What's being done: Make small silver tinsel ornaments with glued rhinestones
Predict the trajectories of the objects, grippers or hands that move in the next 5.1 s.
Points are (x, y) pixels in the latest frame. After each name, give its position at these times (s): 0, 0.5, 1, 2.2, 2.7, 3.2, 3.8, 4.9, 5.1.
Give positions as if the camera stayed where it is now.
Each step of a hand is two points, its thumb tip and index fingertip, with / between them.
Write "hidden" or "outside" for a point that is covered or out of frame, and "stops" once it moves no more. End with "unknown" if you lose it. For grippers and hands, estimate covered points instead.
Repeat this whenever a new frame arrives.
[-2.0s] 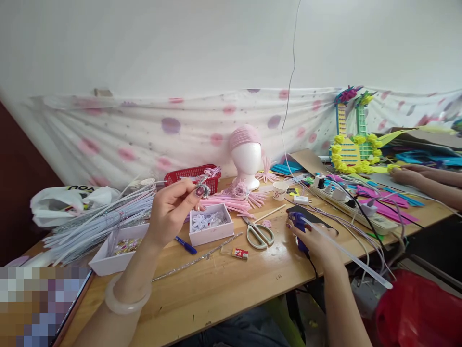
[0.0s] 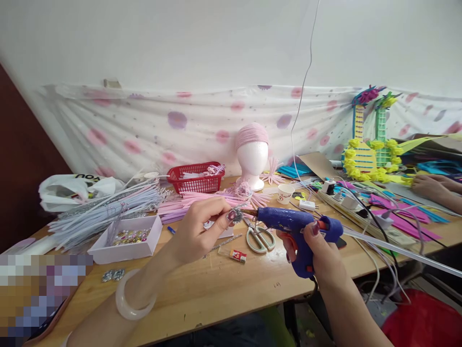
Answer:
silver tinsel rhinestone ornament: (236, 215) (233, 210) (231, 208) (224, 199) (225, 204) (201, 194) (178, 197) (166, 184) (164, 181)
left hand: (232, 211)/(230, 230) (232, 208)/(228, 225) (228, 204)/(228, 221) (222, 198)/(220, 213) (224, 201)/(218, 218) (199, 191)/(194, 210) (176, 190)/(168, 217) (159, 178)/(163, 204) (156, 177)/(161, 203)
right hand: (304, 219)/(283, 247) (299, 220)/(279, 244) (288, 226)/(275, 249) (283, 222)/(296, 229) unknown

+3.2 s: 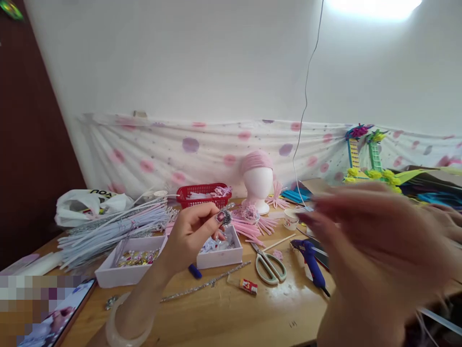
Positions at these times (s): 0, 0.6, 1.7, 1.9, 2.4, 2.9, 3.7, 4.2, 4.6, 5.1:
silver tinsel rhinestone ornament: (225, 218) (211, 220) (203, 208) (201, 206) (183, 200) (181, 199) (182, 199) (179, 199) (175, 196) (208, 211)
left hand: (224, 215)/(218, 232) (210, 214)/(200, 238) (198, 203)/(198, 226) (195, 203)/(196, 225) (179, 196)/(184, 218) (177, 198)/(186, 214) (177, 199)/(182, 219) (175, 199)/(181, 218) (172, 195)/(179, 212) (204, 207)/(205, 229)
right hand: (289, 215)/(291, 198) (230, 203)/(218, 205) (227, 198)/(215, 201) (224, 198)/(210, 200) (209, 219)/(186, 198) (200, 230)/(187, 199) (196, 238)/(183, 201) (195, 237)/(181, 200) (210, 229)/(199, 197) (221, 196)/(187, 199)

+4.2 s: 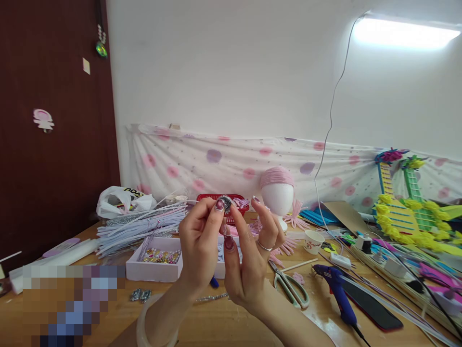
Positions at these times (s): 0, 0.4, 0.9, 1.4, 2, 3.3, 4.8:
silver tinsel rhinestone ornament: (224, 204) (222, 201) (248, 218) (246, 218) (245, 216) (242, 214) (240, 212)
left hand: (221, 203)/(225, 221) (219, 199)/(224, 215) (245, 214)/(244, 235) (243, 214)/(245, 234) (241, 211)/(240, 232) (240, 208)/(239, 230) (238, 209)/(242, 225)
right hand: (234, 240)/(231, 205) (249, 235)/(245, 204) (259, 206)/(229, 205) (255, 219)/(230, 200) (253, 218)/(228, 198) (247, 215)/(225, 199) (243, 213)/(222, 195)

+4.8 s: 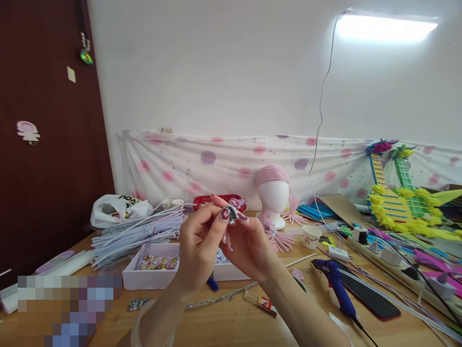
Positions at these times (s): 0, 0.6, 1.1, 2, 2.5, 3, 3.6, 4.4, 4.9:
silver tinsel rhinestone ornament: (231, 214) (230, 213) (230, 212) (231, 213) (236, 217) (232, 215) (235, 218) (235, 219) (238, 226)
left hand: (228, 212)/(233, 227) (227, 210)/(231, 226) (226, 209)/(230, 225) (231, 210)/(233, 229) (235, 213)/(235, 231) (231, 211)/(231, 232) (235, 213)/(232, 232) (238, 216)/(233, 219) (238, 220)/(235, 236)
right hand: (234, 215)/(212, 198) (234, 213)/(213, 196) (234, 213)/(214, 198) (243, 211)/(214, 198) (242, 214)/(218, 200) (237, 216)/(219, 201) (239, 219)/(230, 211) (238, 220)/(240, 213) (240, 234)/(233, 207)

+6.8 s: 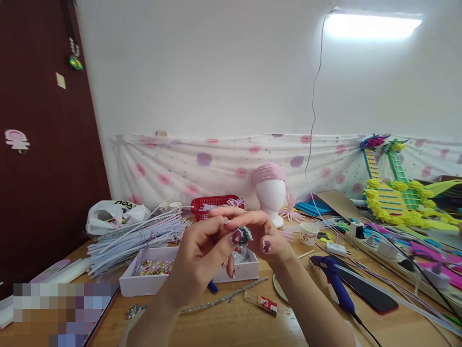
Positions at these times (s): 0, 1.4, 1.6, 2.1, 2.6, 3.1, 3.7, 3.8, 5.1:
silver tinsel rhinestone ornament: (243, 236) (249, 244) (241, 234) (236, 229) (237, 229) (229, 226) (227, 221) (227, 221) (231, 215)
left hand: (241, 232)/(239, 251) (247, 239)/(241, 261) (242, 232)/(236, 256) (228, 228)/(228, 250) (231, 227)/(233, 248) (224, 222)/(228, 245) (223, 216)/(225, 237) (224, 216)/(226, 236) (228, 216)/(226, 242)
right hand: (260, 247)/(230, 225) (254, 255)/(242, 230) (247, 245)/(247, 234) (250, 229)/(242, 222) (255, 225)/(249, 229) (246, 227)/(241, 235) (241, 223)/(232, 229) (242, 226)/(232, 228) (238, 216)/(237, 218)

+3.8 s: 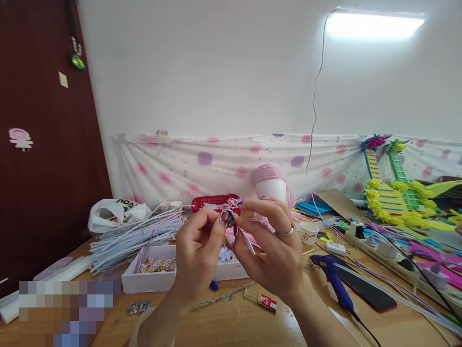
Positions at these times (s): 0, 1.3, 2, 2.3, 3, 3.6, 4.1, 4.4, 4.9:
left hand: (225, 214)/(227, 234) (229, 214)/(227, 240) (235, 217)/(233, 241) (232, 227)/(235, 203) (235, 231)/(239, 211) (238, 227)/(239, 206) (237, 227)/(238, 204) (239, 226)/(238, 200) (194, 197)/(199, 203)
right hand: (243, 224)/(233, 226) (239, 215)/(238, 216) (242, 216)/(242, 217) (241, 217)/(242, 216) (243, 219)/(241, 218) stops

